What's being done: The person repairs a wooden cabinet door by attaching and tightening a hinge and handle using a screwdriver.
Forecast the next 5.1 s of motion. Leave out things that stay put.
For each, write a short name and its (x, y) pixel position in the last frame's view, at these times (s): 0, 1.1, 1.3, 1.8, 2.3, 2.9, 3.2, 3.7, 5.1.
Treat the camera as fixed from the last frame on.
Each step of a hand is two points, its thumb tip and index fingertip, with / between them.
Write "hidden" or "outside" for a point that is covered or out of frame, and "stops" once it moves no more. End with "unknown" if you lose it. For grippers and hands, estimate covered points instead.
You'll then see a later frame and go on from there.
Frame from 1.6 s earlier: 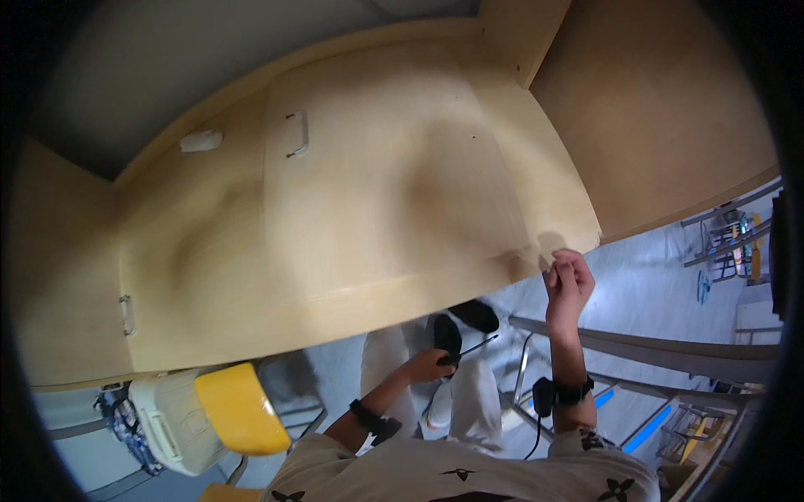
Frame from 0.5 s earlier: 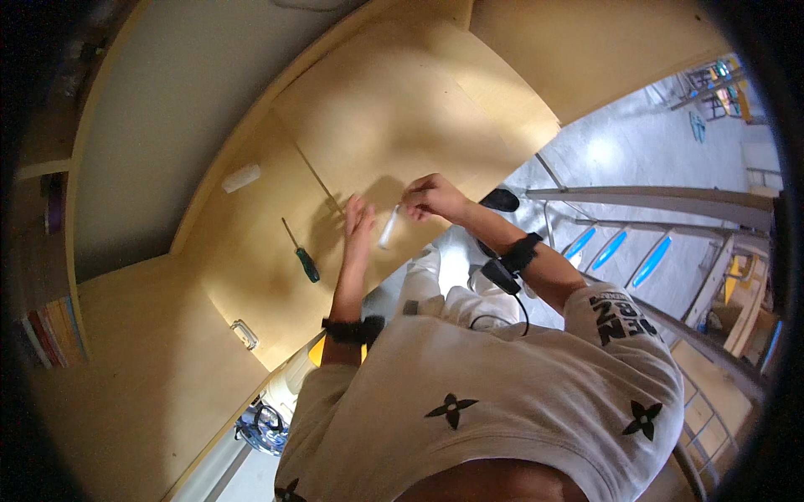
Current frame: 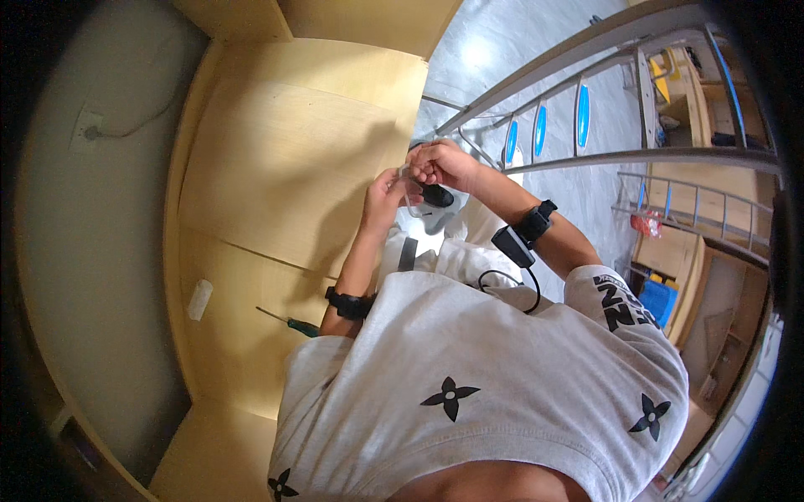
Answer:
white cabinet handle: (406, 188) (348, 210) (351, 209) (345, 201) (347, 187) (359, 180) (372, 171) (354, 147) (336, 149)
small metal screw: hidden (335, 173) (337, 166) (341, 151) (344, 137) (360, 128) (382, 116) hidden hidden
small metal screw: hidden (388, 217) (390, 215) (388, 209) (390, 195) (396, 190) (404, 184) (392, 156) hidden
left hand: (406, 174)/(412, 172) (342, 182)/(349, 175) (345, 181)/(352, 174) (342, 170)/(351, 163) (340, 154)/(349, 146) (352, 147)/(362, 138) (363, 135)/(373, 127) (342, 116)/(353, 108) (327, 132)/(334, 132)
right hand: (417, 161)/(410, 160) (345, 145)/(353, 157) (343, 152)/(356, 168) (342, 143)/(349, 156) (351, 127)/(366, 140) (369, 121)/(370, 127) (381, 108)/(384, 115) (399, 140)/(417, 160) (411, 136)/(410, 133)

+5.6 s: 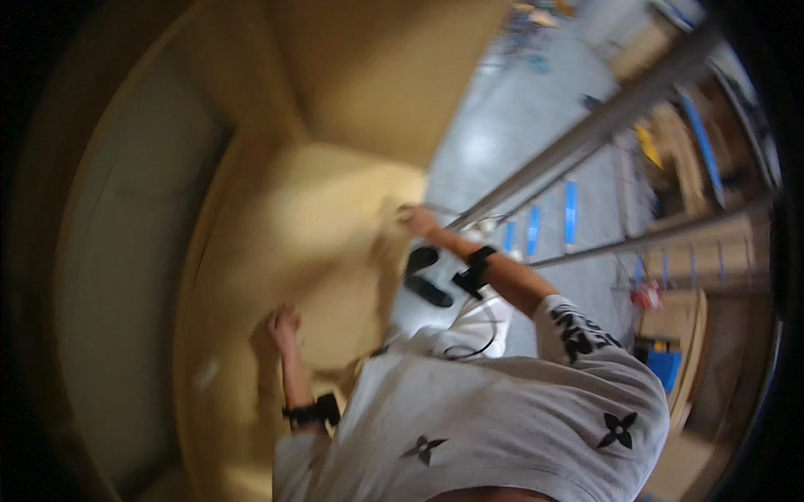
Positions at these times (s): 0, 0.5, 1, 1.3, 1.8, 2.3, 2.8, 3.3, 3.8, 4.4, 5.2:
white cabinet handle: hidden hidden hidden hidden (323, 267) (309, 256) (309, 250) (291, 247) (326, 208) hidden hidden
wooden cabinet door panel: (314, 270) (305, 275) (329, 271) (343, 258) (347, 252) (331, 281) (334, 287) (333, 283) (350, 231) (326, 229) (311, 283)
left hand: (283, 306)/(288, 306) (274, 329)/(276, 325) (278, 323)/(280, 319) (282, 302)/(287, 308) (308, 256)/(320, 247) (284, 240)/(300, 237) (284, 223)/(305, 226) (270, 215)/(286, 215) (327, 186)/(327, 169) (306, 186)/(294, 176) (272, 239)/(247, 214)
right hand: (397, 220)/(400, 207) (400, 245)/(401, 231) (420, 275)/(434, 274) (444, 254)/(445, 256) (450, 250)/(453, 245) (446, 305)/(476, 289) (443, 324)/(466, 308) (406, 321)/(431, 303) (388, 330)/(413, 316) (379, 312)/(402, 289) (430, 290)/(422, 294)

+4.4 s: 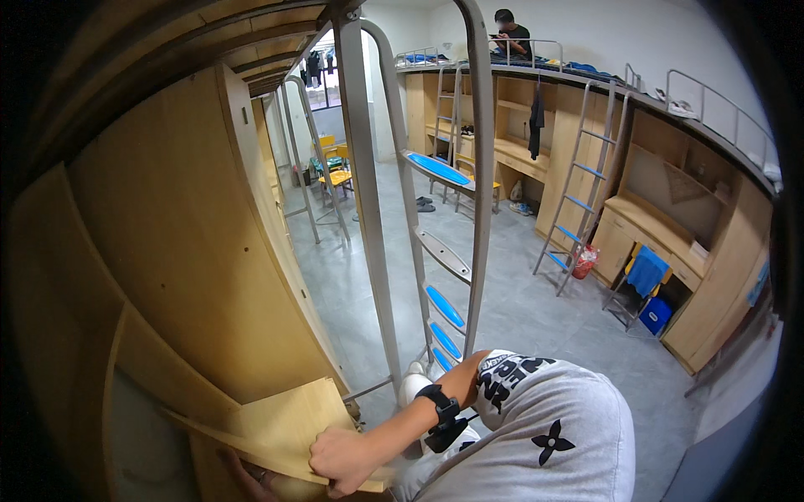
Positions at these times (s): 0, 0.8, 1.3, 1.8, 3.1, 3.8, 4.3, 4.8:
wooden cabinet door panel: (270, 462) (287, 497) outside outside (293, 484) stops
left hand: (243, 443)/(236, 441) (241, 481)/(222, 475) (243, 487)/(234, 483) (250, 487)/(234, 480) (237, 478)/(241, 466) (240, 468)/(248, 464) stops
right hand: (332, 488)/(336, 468) (389, 453)/(386, 459) (254, 453)/(245, 454) (231, 459)/(217, 447) (237, 443)/(238, 445) (231, 437)/(236, 438) stops

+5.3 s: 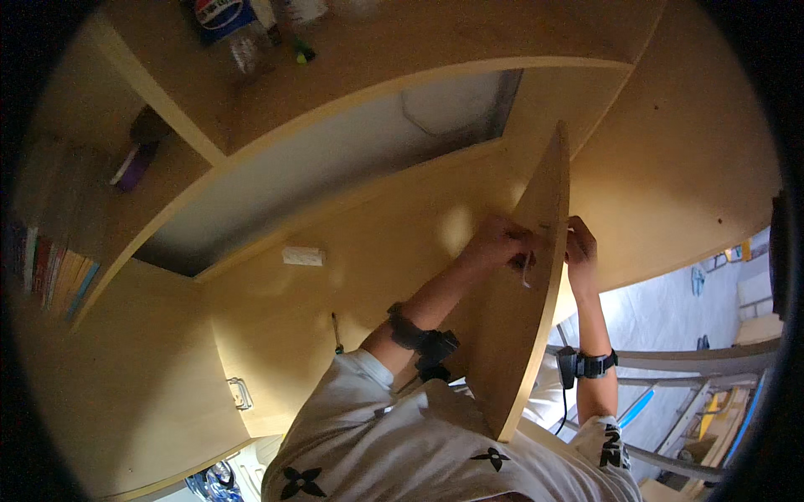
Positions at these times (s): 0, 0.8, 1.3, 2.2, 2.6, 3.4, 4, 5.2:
left hand: (537, 237)/(537, 243) (543, 235)/(540, 247) (545, 246)/(549, 252) (519, 276)/(523, 265) (520, 281)/(522, 261) (519, 286)/(525, 269) stops
right hand: (565, 229)/(558, 232) (571, 226)/(563, 232) (574, 230)/(565, 229) (550, 292)/(547, 289) stops

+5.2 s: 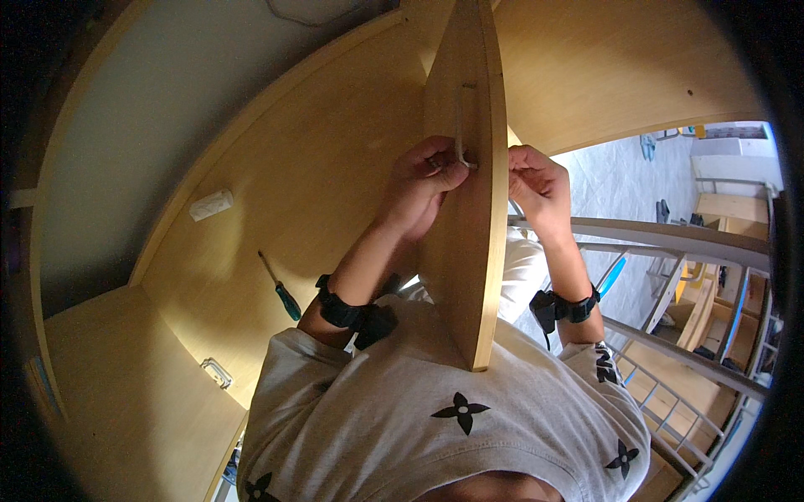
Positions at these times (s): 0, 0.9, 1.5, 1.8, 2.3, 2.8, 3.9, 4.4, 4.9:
white cabinet handle: (459, 125) (467, 125) (457, 127) (450, 125) (453, 123) (441, 123) (452, 122) (454, 122) (446, 126)
left hand: (463, 169)/(463, 147) (472, 169)/(467, 146) (460, 172)/(458, 149) (456, 167)/(456, 149) (458, 169)/(455, 148) (451, 168)/(451, 155) (454, 164)/(457, 156) (459, 166)/(461, 159) (453, 170)/(452, 160)
right hand: (500, 173)/(495, 161) (509, 159)/(497, 171) (501, 164)/(496, 179) (496, 167)/(493, 176) (496, 167)/(492, 176) (491, 173)/(492, 171) (493, 173)/(494, 169) (491, 168)/(489, 173) (497, 178)/(501, 173)

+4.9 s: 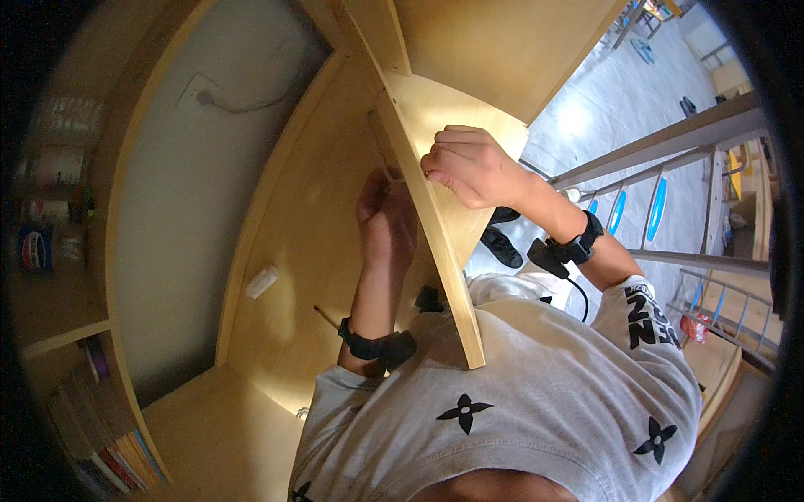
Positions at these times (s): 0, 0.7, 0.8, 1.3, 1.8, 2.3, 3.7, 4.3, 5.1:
green-handled screwdriver: (335, 326) (335, 326) (335, 326) (336, 325) (336, 182) (460, 93) (504, 155) (486, 161) (495, 162)
wooden cabinet door panel: (423, 201) (439, 202) (430, 226) (415, 241) (405, 226) (396, 210) (413, 179) (395, 194) (406, 202)
small metal screw: hidden hidden hidden hidden hidden (348, 118) (424, 109) (394, 108) (404, 112)
small metal screw: hidden hidden hidden hidden hidden hidden (387, 178) (356, 179) (366, 184)
left hand: (403, 182)/(399, 174) (418, 165)/(407, 154) (419, 168)/(409, 156) (349, 324)/(337, 331) (352, 191)/(339, 144) (381, 176)/(330, 125) (416, 123)/(408, 79) (386, 126)/(367, 85) (397, 120)/(379, 85)
right hand: (436, 172)/(436, 165) (447, 177)/(433, 144) (423, 227)/(410, 191) (427, 229)/(426, 212) (398, 237)/(371, 155) (486, 125)/(469, 94) (522, 186)/(517, 157) (502, 189)/(497, 160) (510, 188)/(505, 160)

